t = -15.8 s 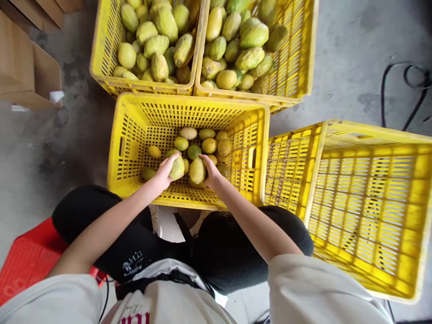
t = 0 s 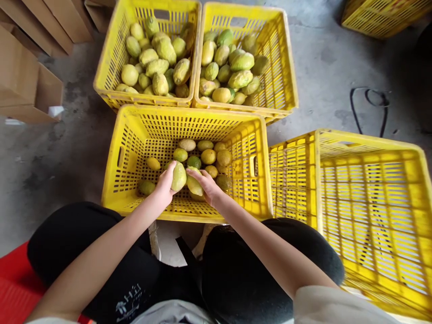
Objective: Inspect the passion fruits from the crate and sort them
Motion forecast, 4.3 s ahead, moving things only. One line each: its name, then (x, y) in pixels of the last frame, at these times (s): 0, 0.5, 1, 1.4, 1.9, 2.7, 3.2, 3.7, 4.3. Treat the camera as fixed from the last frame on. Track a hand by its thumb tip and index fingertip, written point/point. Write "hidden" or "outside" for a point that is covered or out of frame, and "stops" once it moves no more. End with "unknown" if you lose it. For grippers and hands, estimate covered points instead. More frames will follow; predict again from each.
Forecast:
wrinkled pale yellow-green passion fruit: (178, 177) (178, 175) (180, 174) (180, 176) (179, 178) (179, 181) (180, 183) stops
left hand: (175, 161)/(179, 163) (185, 163)/(180, 162) (174, 161)/(181, 164) (188, 162)/(184, 161) (179, 163)/(179, 166) (183, 164)/(180, 165) unknown

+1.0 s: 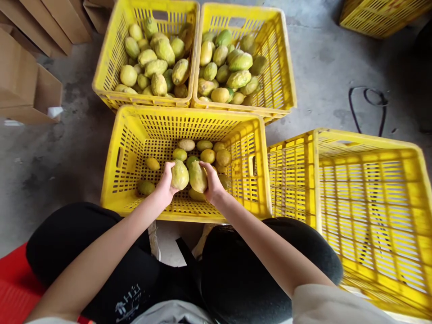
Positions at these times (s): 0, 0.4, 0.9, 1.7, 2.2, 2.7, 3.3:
wrinkled pale yellow-green passion fruit: (179, 175) (179, 176) (178, 178) (178, 181) (179, 183) stops
left hand: (173, 162)/(181, 164) (187, 162)/(183, 161) (178, 163)/(178, 166) (182, 164)/(179, 166) unknown
right hand: (198, 161)/(192, 164) (194, 164)/(190, 168) (188, 166)/(186, 169) (188, 164)/(188, 162) (193, 164)/(188, 166) (188, 167)/(189, 165) (189, 165)/(191, 163)

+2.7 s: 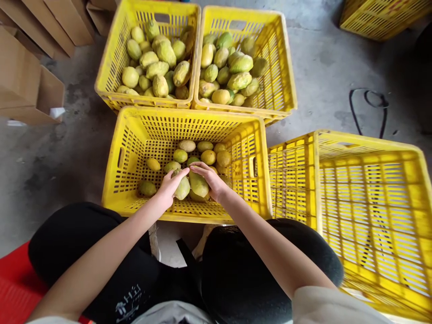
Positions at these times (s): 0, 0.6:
left hand: (190, 168)/(185, 169) (184, 170)/(175, 172)

